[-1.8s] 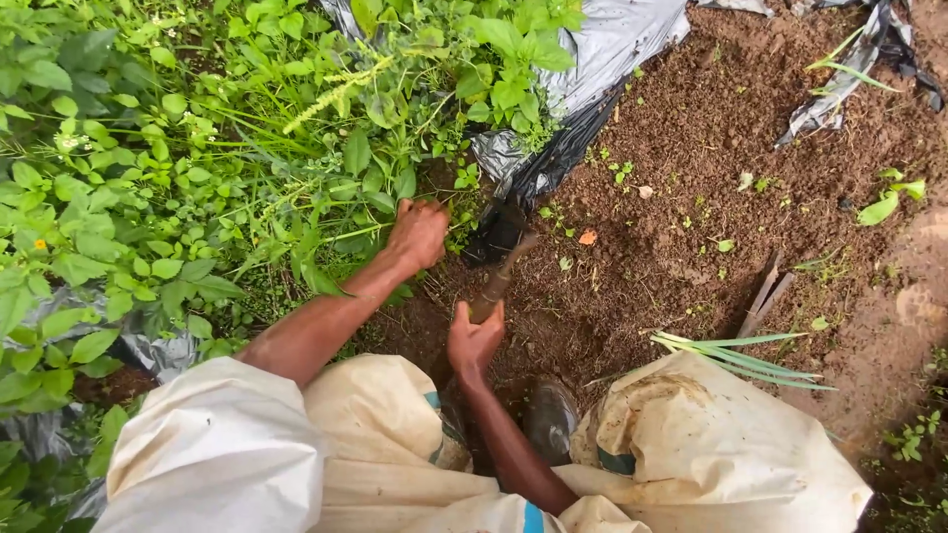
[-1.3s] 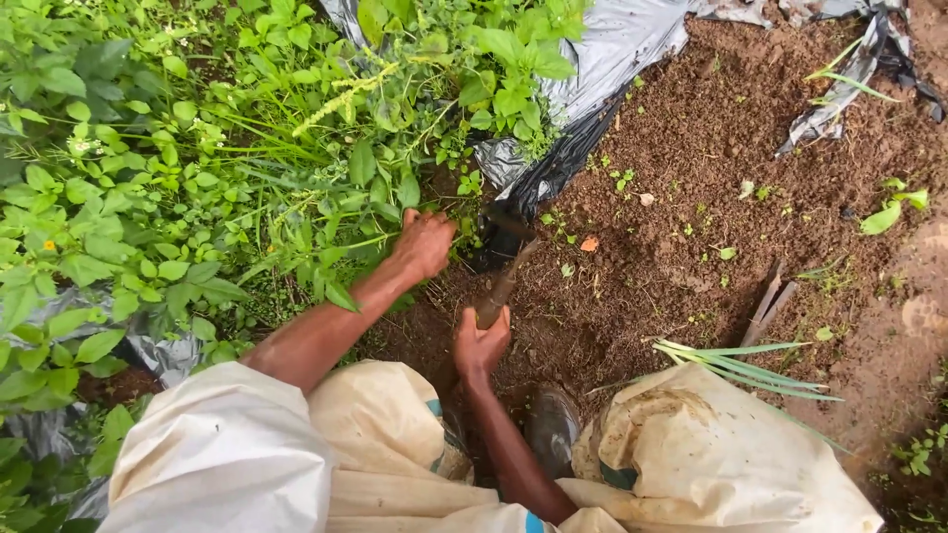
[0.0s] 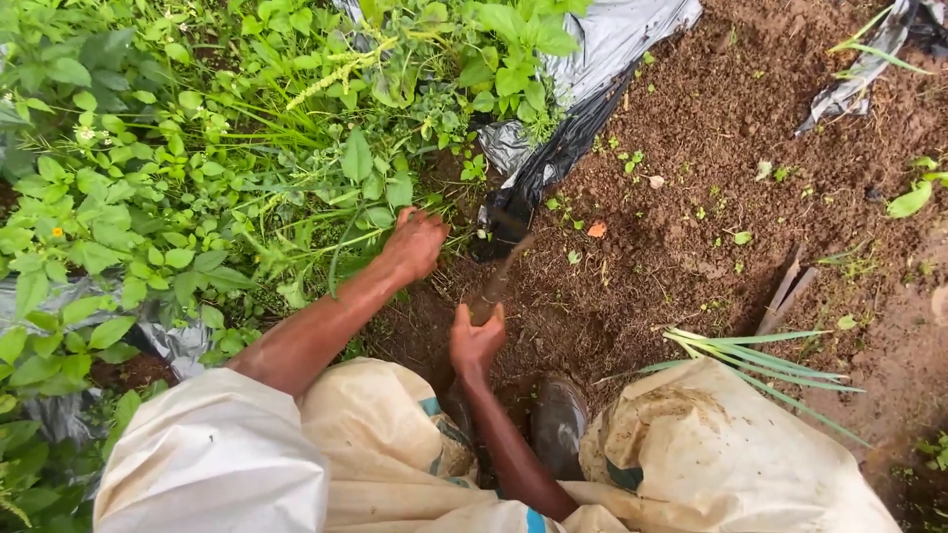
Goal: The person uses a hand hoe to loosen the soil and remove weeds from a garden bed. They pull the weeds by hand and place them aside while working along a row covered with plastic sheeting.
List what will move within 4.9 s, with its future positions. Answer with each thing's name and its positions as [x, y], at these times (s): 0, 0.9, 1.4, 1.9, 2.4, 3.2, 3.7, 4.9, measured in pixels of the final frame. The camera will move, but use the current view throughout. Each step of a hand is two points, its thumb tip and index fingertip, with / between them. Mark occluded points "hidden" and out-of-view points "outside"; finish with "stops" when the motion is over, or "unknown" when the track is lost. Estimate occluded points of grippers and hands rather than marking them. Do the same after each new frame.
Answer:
hand hoe with wooden handle: [495, 289] [493, 291] [496, 296] [483, 314] [506, 302] [489, 323] hidden [501, 304]
silver and black plastic sheet: [590, 74] [590, 74] [590, 74] [590, 74] [587, 80] [599, 86] [599, 125] [599, 125]
leafy green weed: [338, 246] [354, 245] [312, 241] [315, 227] [332, 218] stops
left hand: [427, 250]/[441, 242] [394, 312]/[406, 293] [337, 301]/[331, 299] [285, 304]/[287, 299] [490, 246]/[494, 250] [618, 266]/[617, 270] [708, 362]/[744, 339] [551, 220]/[553, 224]
right hand: [459, 315]/[465, 311] [459, 315]/[463, 320] [467, 313]/[472, 316] [453, 326]/[459, 328] [477, 317]/[504, 316] [469, 343]/[475, 348] [482, 336]/[490, 327] [485, 323]/[497, 329]

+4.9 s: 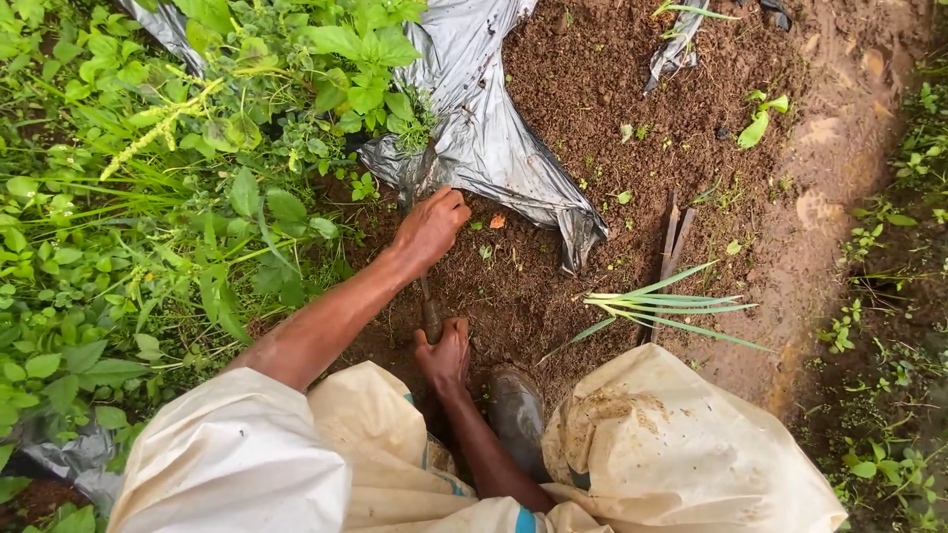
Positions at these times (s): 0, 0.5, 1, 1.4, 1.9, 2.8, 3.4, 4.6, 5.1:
hand hoe with wooden handle: [431, 311] [432, 305] [424, 305] [421, 299] [424, 298] [413, 299] [388, 282] [390, 272] [383, 280]
leafy green weed: [225, 266] [225, 266] [225, 266] [225, 266] [225, 266] [166, 289] hidden hidden hidden
left hand: [456, 218]/[458, 221] [411, 250]/[420, 246] [337, 249]/[336, 239] [377, 208]/[363, 193] [387, 249]/[390, 249] [337, 261]/[338, 267] [342, 261]/[339, 269] [340, 272]/[341, 274] [344, 280]/[342, 280]
right hand: [419, 334]/[434, 336] [421, 331]/[439, 314] [417, 331]/[424, 324] [412, 323]/[420, 317] [414, 321]/[421, 315] [395, 324]/[411, 313] [367, 307]/[384, 303] [372, 298]/[380, 291] [373, 309]/[377, 302]

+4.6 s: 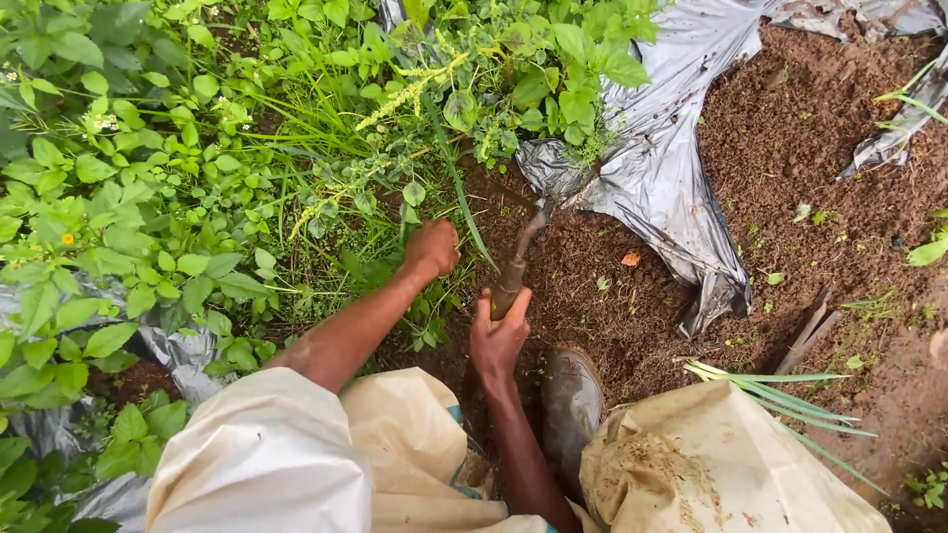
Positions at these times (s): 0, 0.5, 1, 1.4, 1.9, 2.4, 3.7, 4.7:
hand hoe with wooden handle: [512, 277] [500, 281] [515, 274] [519, 277] [496, 279] [492, 278] [497, 288] [516, 287]
long-stemmed weed with pointed leaves: hidden hidden hidden hidden hidden [319, 290] [310, 295] [296, 281]
left hand: [451, 256]/[452, 258] [450, 263]/[448, 263] [442, 264]/[443, 256] [437, 264]/[442, 260] [438, 272]/[440, 265] [437, 278]/[435, 270] [425, 273]/[428, 267] [408, 265]/[412, 256]
right hand: [487, 296]/[497, 292] [481, 305]/[487, 300] [490, 300]/[499, 299] [495, 292]/[499, 292] [478, 309]/[486, 299] [474, 311]/[487, 302] [478, 318]/[487, 313] [489, 304]/[498, 297]

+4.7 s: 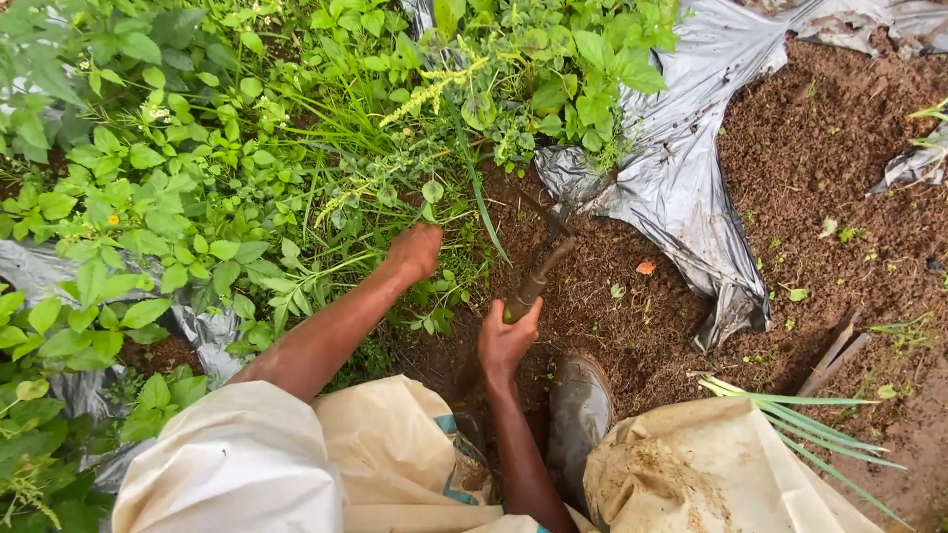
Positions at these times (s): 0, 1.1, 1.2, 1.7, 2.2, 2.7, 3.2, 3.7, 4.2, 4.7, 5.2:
hand hoe with wooden handle: [529, 289] [530, 280] [536, 281] [523, 281] [525, 282] [493, 331] [534, 317] [489, 337] [512, 330] [509, 327] [517, 312]
long-stemmed weed with pointed leaves: [318, 274] [316, 288] [317, 286] [323, 287] [306, 286] [280, 294] stops
left hand: [425, 264]/[429, 255] [428, 272]/[433, 259] [435, 270]/[437, 257] [434, 275]/[441, 271] [394, 289]/[399, 288] [482, 260]/[476, 259] [466, 283]/[470, 281] [471, 272]/[465, 287] [470, 276]/[464, 286] [432, 265]/[429, 277] [466, 281]/[479, 258]
right hand: [501, 304]/[511, 298] [507, 299]/[514, 295] [509, 299]/[516, 295] [497, 306]/[503, 300] [499, 307]/[506, 300] [466, 334]/[469, 337] [505, 318]/[512, 320] [459, 338]/[463, 343] [482, 326]/[487, 330] [480, 321]/[488, 324] [485, 319]/[490, 323]

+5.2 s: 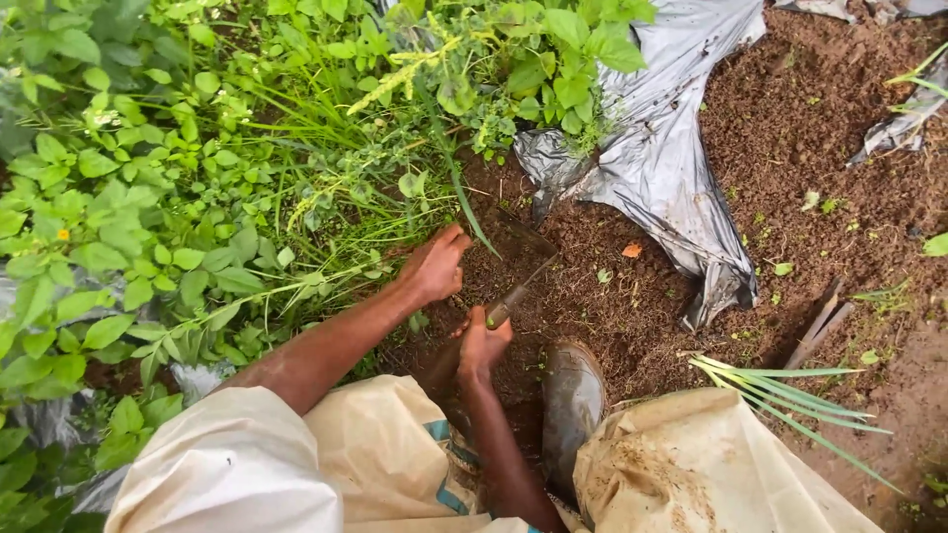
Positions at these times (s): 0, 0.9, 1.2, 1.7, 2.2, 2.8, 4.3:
hand hoe with wooden handle: [507, 303] [514, 297] [513, 295] [518, 293] [520, 291] [506, 295] [474, 291]
left hand: [452, 274]/[465, 250] [456, 256]/[451, 259] [430, 242]/[431, 258] [463, 257]/[455, 246] [463, 234]/[464, 248] [429, 248]/[430, 263] [415, 267]/[417, 262]
right hand: [474, 312]/[479, 316] [481, 304]/[486, 306] [479, 305]/[484, 307] [485, 304]/[490, 306] [486, 303]/[490, 305] [477, 307]/[481, 307] [452, 312]/[454, 310]

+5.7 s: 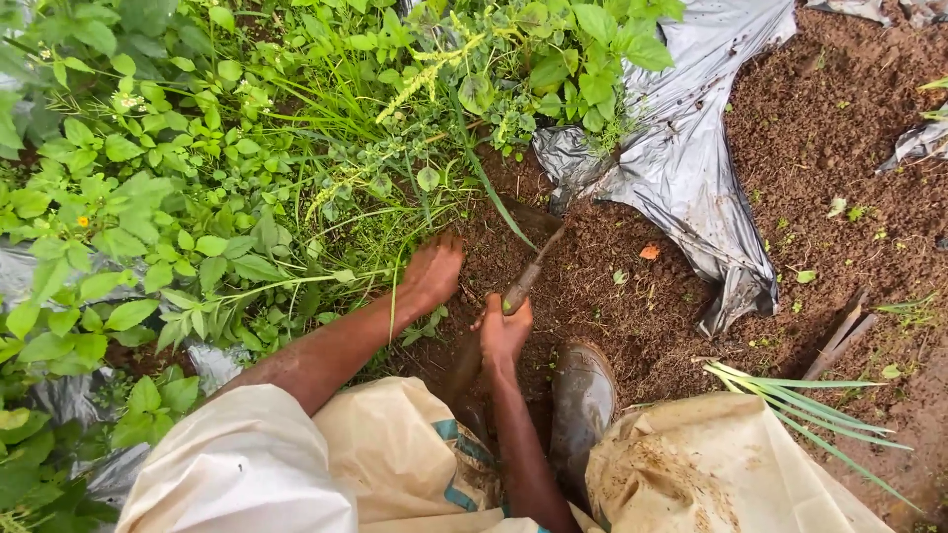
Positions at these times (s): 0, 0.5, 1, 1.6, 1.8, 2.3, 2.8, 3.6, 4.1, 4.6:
hand hoe with wooden handle: [521, 287] [513, 288] [503, 290] [513, 287] [493, 298] [481, 311] [479, 307] [471, 308] [470, 311] [438, 317]
left hand: [442, 265]/[455, 246] [429, 265]/[431, 276] [427, 257]/[427, 269] [429, 250]/[424, 262] [424, 245]/[425, 258] [420, 244]/[420, 259] [413, 246]/[411, 262] [394, 259]/[392, 269] [385, 261]/[392, 253] [377, 289]/[379, 267]
right hand: [493, 298]/[497, 300] [490, 311]/[496, 312] [478, 313]/[484, 316] [486, 310]/[491, 312] [469, 321]/[478, 325] [454, 319]/[456, 323] [454, 299]/[460, 305] [447, 293]/[458, 295] [449, 294]/[464, 299] [423, 314]/[437, 312]

